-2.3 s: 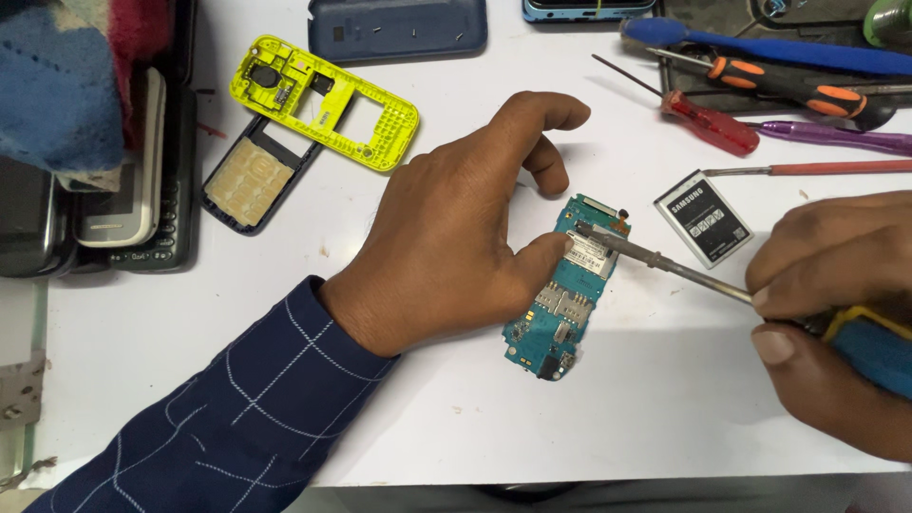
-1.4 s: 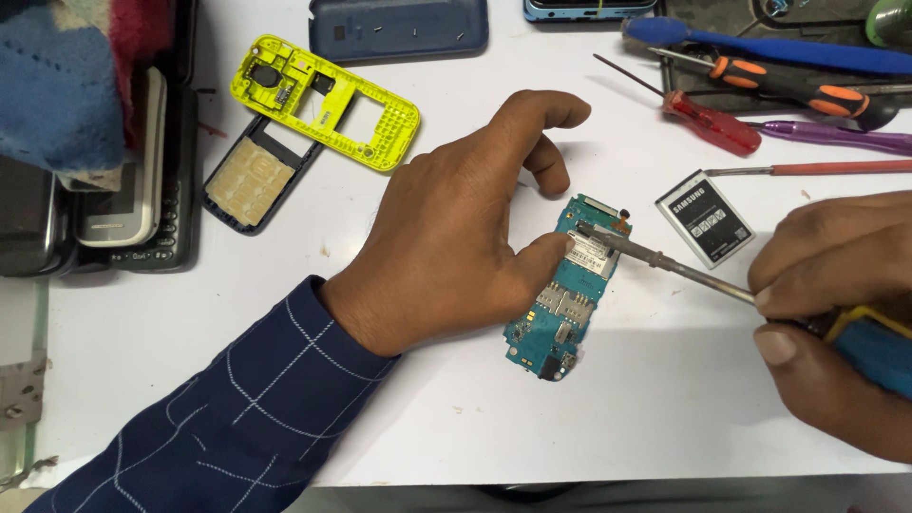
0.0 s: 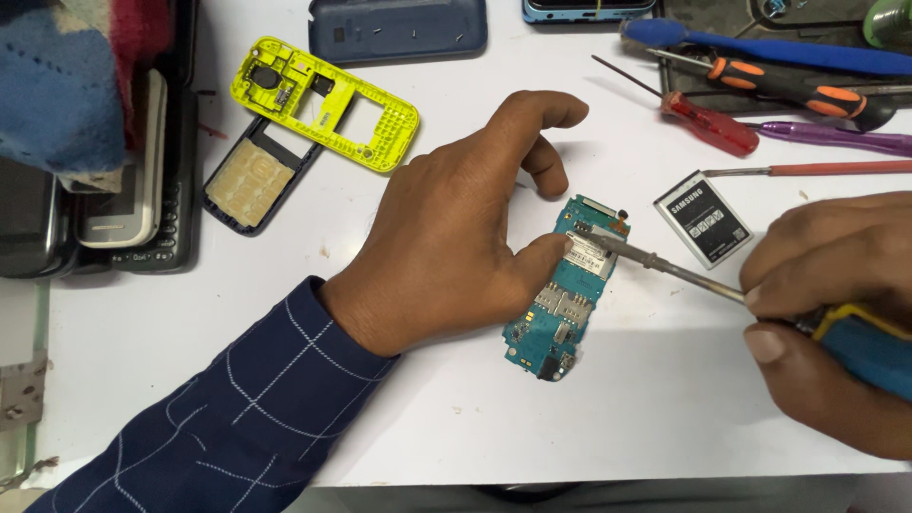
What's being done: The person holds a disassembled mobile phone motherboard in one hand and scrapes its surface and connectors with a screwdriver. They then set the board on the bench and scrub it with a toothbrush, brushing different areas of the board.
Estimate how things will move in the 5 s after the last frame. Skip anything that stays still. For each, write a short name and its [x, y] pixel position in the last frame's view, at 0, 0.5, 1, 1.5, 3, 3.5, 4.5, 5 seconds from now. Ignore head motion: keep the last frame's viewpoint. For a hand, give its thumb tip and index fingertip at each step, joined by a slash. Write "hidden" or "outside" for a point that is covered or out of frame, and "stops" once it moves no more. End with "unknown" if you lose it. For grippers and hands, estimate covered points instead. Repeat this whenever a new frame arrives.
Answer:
right hand: [761, 331]/[763, 307] [762, 334]/[761, 313] [761, 336]/[763, 312] [763, 336]/[763, 315] [764, 342]/[760, 321] [764, 338]/[762, 322] [770, 344]/[765, 327] [763, 340]/[760, 315]

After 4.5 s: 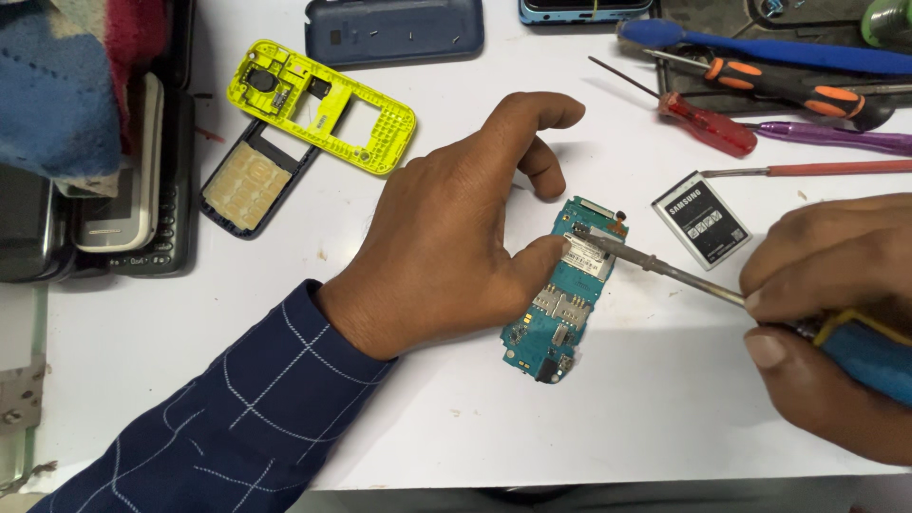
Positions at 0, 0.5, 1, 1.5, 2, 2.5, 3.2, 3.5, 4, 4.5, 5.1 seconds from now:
soldering iron with blue and yellow handle: [825, 331] [822, 331] [827, 331] [830, 327] [824, 327] [820, 330] [832, 333] [836, 333] [837, 332] [848, 334] [846, 334]

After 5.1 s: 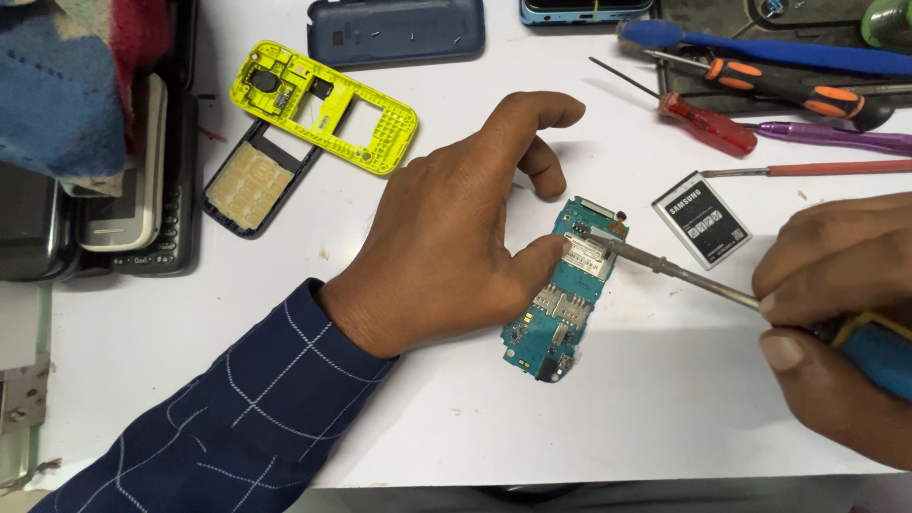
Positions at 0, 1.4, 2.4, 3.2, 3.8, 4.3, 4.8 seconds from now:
teal phone motherboard: [566, 289] [589, 289] hidden hidden [657, 337] [617, 332] [599, 343]
soldering iron with blue and yellow handle: [844, 333] outside hidden hidden hidden hidden hidden
blue toothbrush: [779, 51] [779, 51] [779, 51] [779, 51] [779, 51] [779, 51] [756, 67]
left hand: [545, 252]/[567, 109] [632, 344]/[547, 243] unknown
right hand: [769, 336]/[763, 314] outside unknown

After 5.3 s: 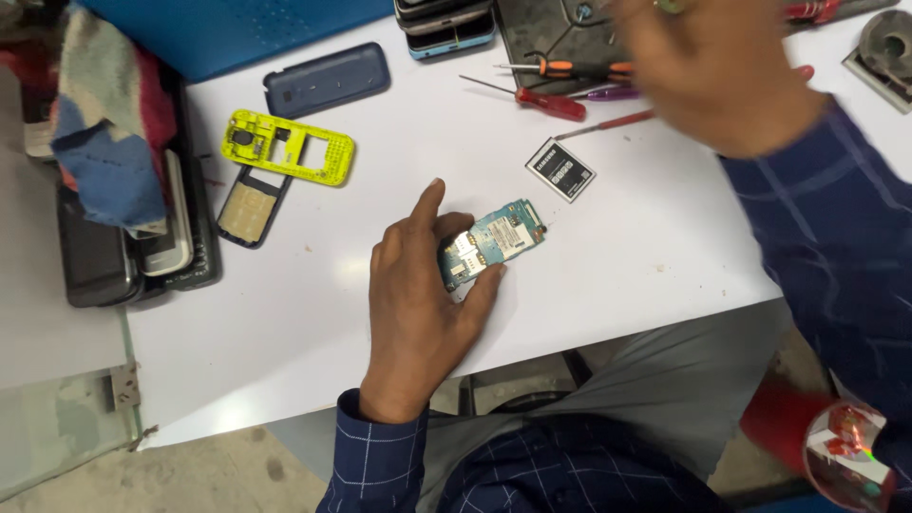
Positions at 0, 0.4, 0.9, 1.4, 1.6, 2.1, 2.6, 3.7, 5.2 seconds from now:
blue toothbrush: [639, 163] [715, 276] [718, 279] [704, 351] [705, 350] [614, 311] [576, 287] [586, 290] [606, 294]
left hand: [496, 271]/[436, 182] [494, 269]/[432, 181] [509, 271]/[451, 186] [556, 329]/[554, 282] [526, 311]/[548, 261] [500, 260]/[460, 188] [497, 258]/[458, 187] [500, 259]/[459, 191] [515, 269]/[462, 186]
right hand: [615, 15]/[622, 37] [666, 216]/[624, 193] [665, 275]/[632, 259] [666, 354]/[648, 323] [685, 352]/[662, 326] [601, 330]/[596, 289] [573, 316]/[561, 276] [586, 316]/[574, 279] [606, 313]/[596, 278]

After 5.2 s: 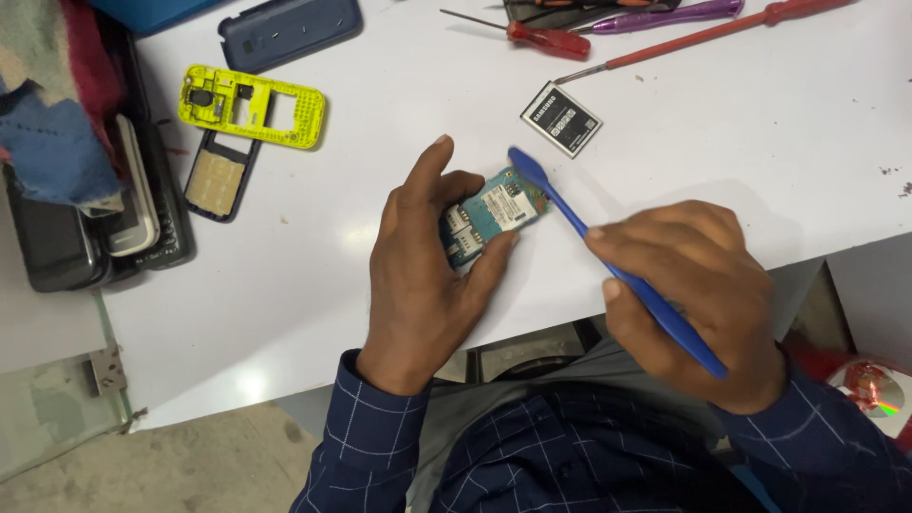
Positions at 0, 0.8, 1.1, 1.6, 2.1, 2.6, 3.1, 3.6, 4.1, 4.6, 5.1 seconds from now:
blue toothbrush: [613, 262] [611, 304] [577, 271] [615, 301] [553, 287] [578, 316] [606, 330] [626, 317] [599, 329] [627, 316] [601, 331]
left hand: [509, 236]/[440, 140] [508, 234]/[434, 139] [509, 237]/[434, 141] [495, 264]/[418, 167] [463, 260]/[393, 181] [465, 260]/[392, 184] stops
right hand: [612, 284]/[601, 244] [603, 320]/[585, 283] [582, 299]/[566, 261] [614, 323]/[597, 287] [561, 311]/[542, 276] [576, 333]/[559, 300] [606, 341]/[588, 314] [622, 335]/[608, 308] [608, 347]/[593, 319] [618, 332]/[604, 304] [602, 344]/[586, 316]

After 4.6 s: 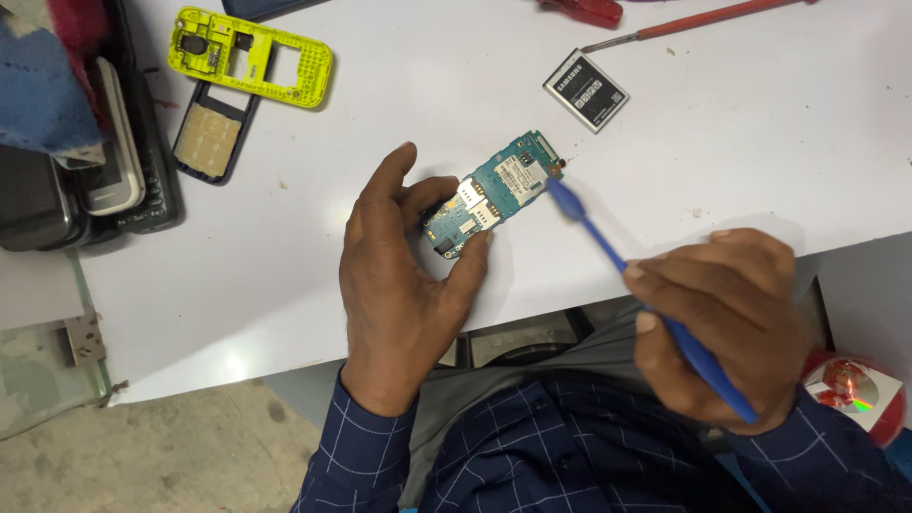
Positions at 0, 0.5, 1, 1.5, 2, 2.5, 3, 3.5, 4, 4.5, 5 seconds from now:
blue toothbrush: [648, 299] [619, 314] [599, 294] [578, 264] [609, 269] [591, 305] [558, 267] [558, 276] [550, 287] [545, 282] [591, 317]
left hand: [479, 234]/[407, 150] [481, 237]/[407, 153] [480, 237]/[404, 150] [479, 235]/[405, 149] [479, 234]/[404, 148] [481, 237]/[404, 149] [468, 246]/[395, 163] [466, 245]/[391, 166] stops
right hand: [638, 316]/[624, 286] [620, 328]/[605, 298] [592, 307]/[572, 272] [577, 281]/[562, 248] [608, 287]/[589, 253] [587, 322]/[569, 290] [560, 295]/[543, 262] [561, 302]/[542, 268] [553, 311]/[536, 278] [552, 310]/[534, 276] [585, 337]/[568, 308]

